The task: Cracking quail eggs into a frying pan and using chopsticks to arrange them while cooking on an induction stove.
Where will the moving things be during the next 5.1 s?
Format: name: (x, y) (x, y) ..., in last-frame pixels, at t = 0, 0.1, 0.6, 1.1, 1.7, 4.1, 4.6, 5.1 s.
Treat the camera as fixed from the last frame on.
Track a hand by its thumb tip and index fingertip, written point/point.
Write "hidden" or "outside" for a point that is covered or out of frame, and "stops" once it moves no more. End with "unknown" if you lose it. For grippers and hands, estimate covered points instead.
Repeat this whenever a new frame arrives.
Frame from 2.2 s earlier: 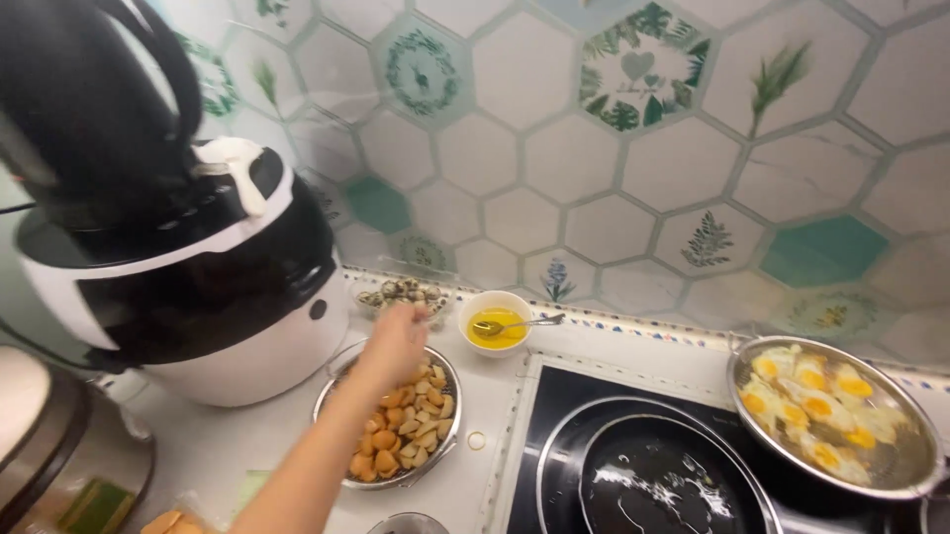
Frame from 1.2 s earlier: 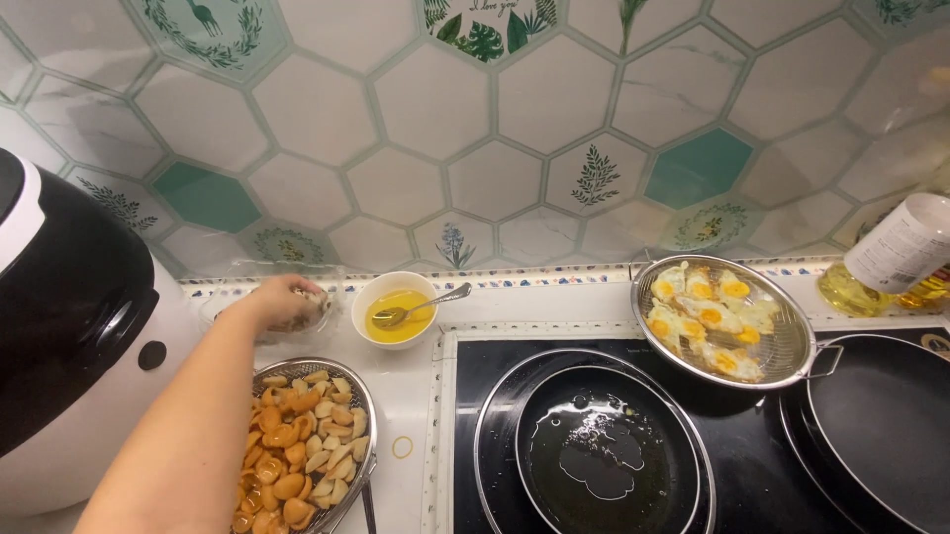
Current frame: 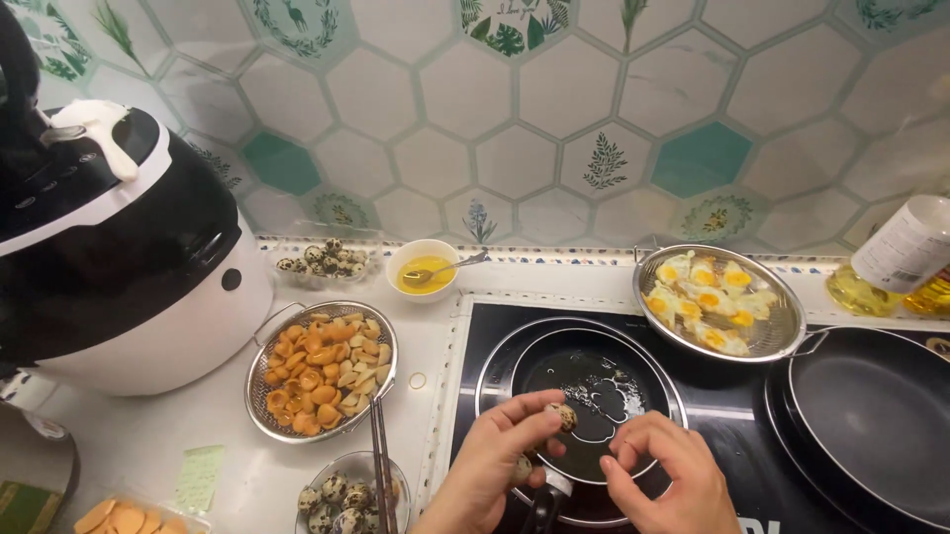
speckled quail egg: (563, 417) (572, 419) (572, 398) (563, 392) (557, 400) (319, 525) hidden hidden
speckled quail egg: (521, 470) (527, 473) (528, 409) (526, 403) (522, 412) hidden hidden hidden
left hand: (563, 417)/(567, 399) (572, 418)/(573, 404) (575, 401)/(565, 391) (574, 400)/(559, 388) (563, 412)/(557, 390) unknown
right hand: (607, 465)/(631, 480) (602, 455)/(624, 468) (590, 417)/(584, 398) (580, 400)/(571, 393) (577, 404)/(569, 398) outside/(334, 523) outside/(334, 528) (383, 526)/(401, 514)

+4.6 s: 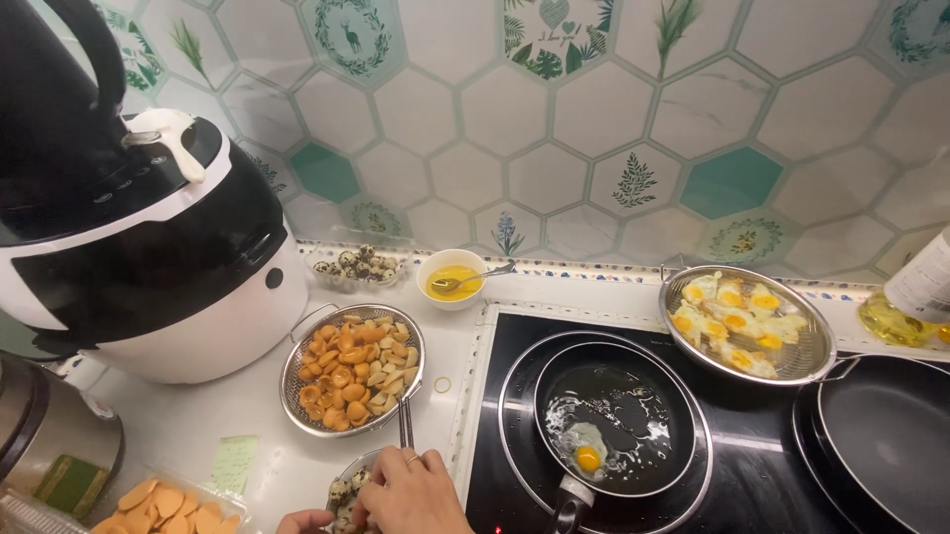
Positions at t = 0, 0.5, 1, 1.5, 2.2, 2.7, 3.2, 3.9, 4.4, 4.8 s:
speckled quail egg: hidden hidden (621, 450) (664, 418) (670, 406) (661, 428) (702, 393) (680, 383) (354, 507) hidden
right hand: (358, 524)/(366, 518) (421, 513)/(437, 503) (644, 486)/(660, 489) (684, 436)/(677, 419) (683, 414)/(673, 414) (689, 402)/(684, 403) (711, 401)/(708, 395) (705, 405)/(698, 407) (435, 497)/(441, 500) (407, 524)/(401, 480)

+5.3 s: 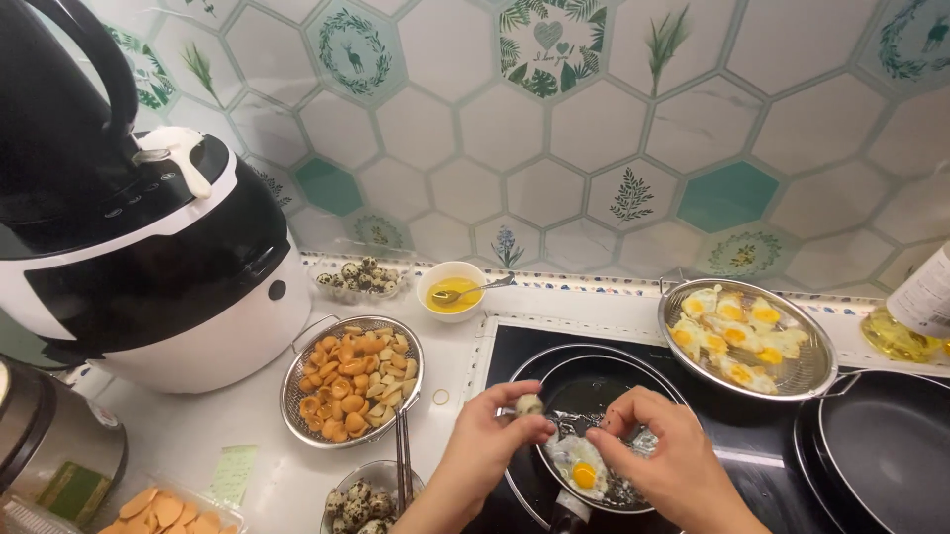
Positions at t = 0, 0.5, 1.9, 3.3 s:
speckled quail egg: (528, 405) (566, 376) (568, 373) (567, 360)
left hand: (545, 423)/(539, 385) (573, 382)/(569, 361) (560, 379)/(570, 364) (558, 354)/(562, 346)
right hand: (591, 435)/(609, 440) (593, 402)/(596, 403) (592, 361)/(587, 364) (585, 365)/(571, 361)

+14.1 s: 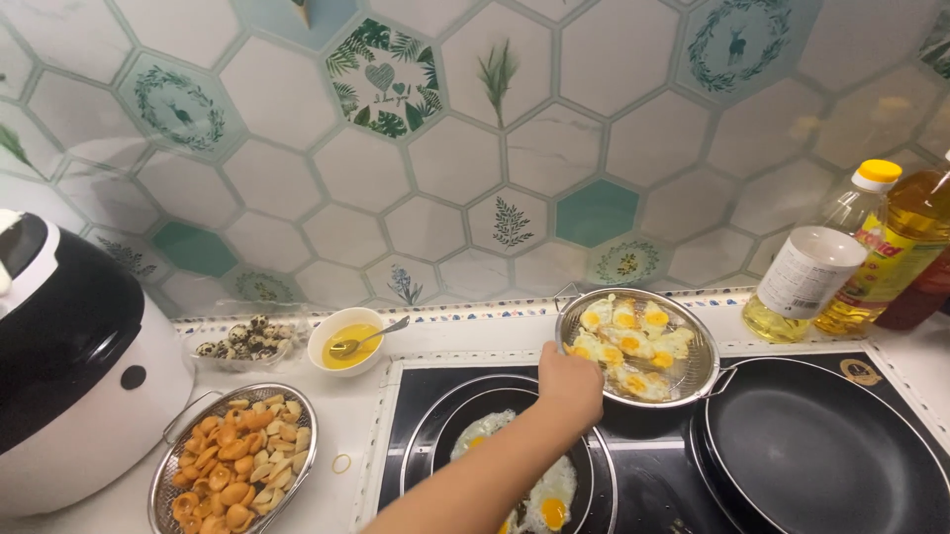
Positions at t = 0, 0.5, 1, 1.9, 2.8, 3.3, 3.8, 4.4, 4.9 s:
dark wooden chopstick: hidden hidden (521, 461) (541, 481) (538, 482) (555, 484) (542, 492) (564, 504) (563, 504)
dark wooden chopstick: hidden hidden (526, 471) (438, 451) (396, 474) (403, 480) (403, 481) (396, 478) (396, 484)
left hand: (585, 400)/(579, 401) outside (372, 520)/(378, 460) (441, 473)/(433, 472) (416, 483)/(420, 475) (412, 484)/(419, 484) stops

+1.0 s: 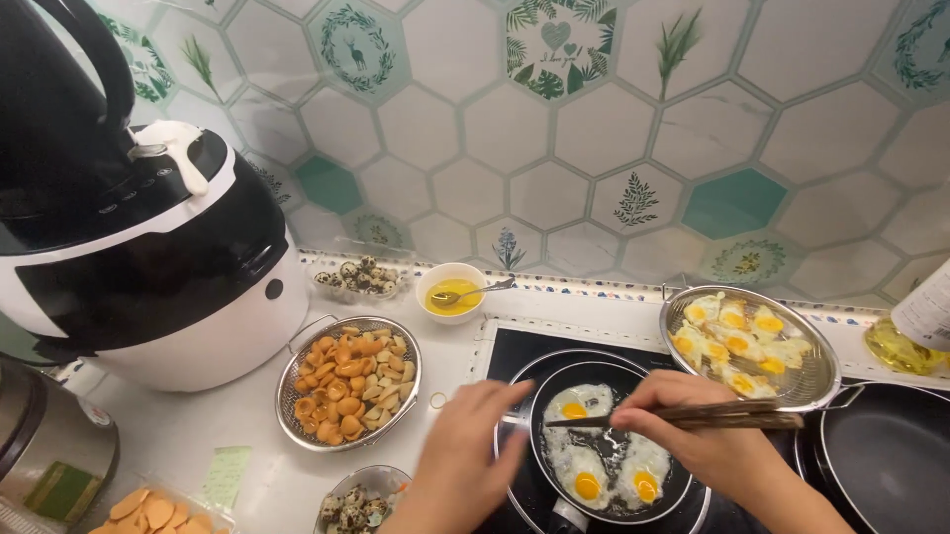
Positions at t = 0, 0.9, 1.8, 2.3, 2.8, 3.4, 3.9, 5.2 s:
dark wooden chopstick: (668, 414) (666, 442) (659, 443) (677, 448) (662, 453) (683, 468) (680, 469) (677, 487)
dark wooden chopstick: (672, 424) (561, 396) (524, 407) stops
left hand: (514, 438)/(524, 387) (562, 416)/(556, 413) (542, 419)/(548, 412) (535, 420)/(545, 420) stops
right hand: (617, 419)/(618, 424) (615, 432)/(627, 447) (612, 425)/(618, 449) (634, 420)/(639, 454) (615, 436)/(622, 459) (635, 443)/(640, 476) (632, 442)/(639, 475) (621, 471)/(643, 486)

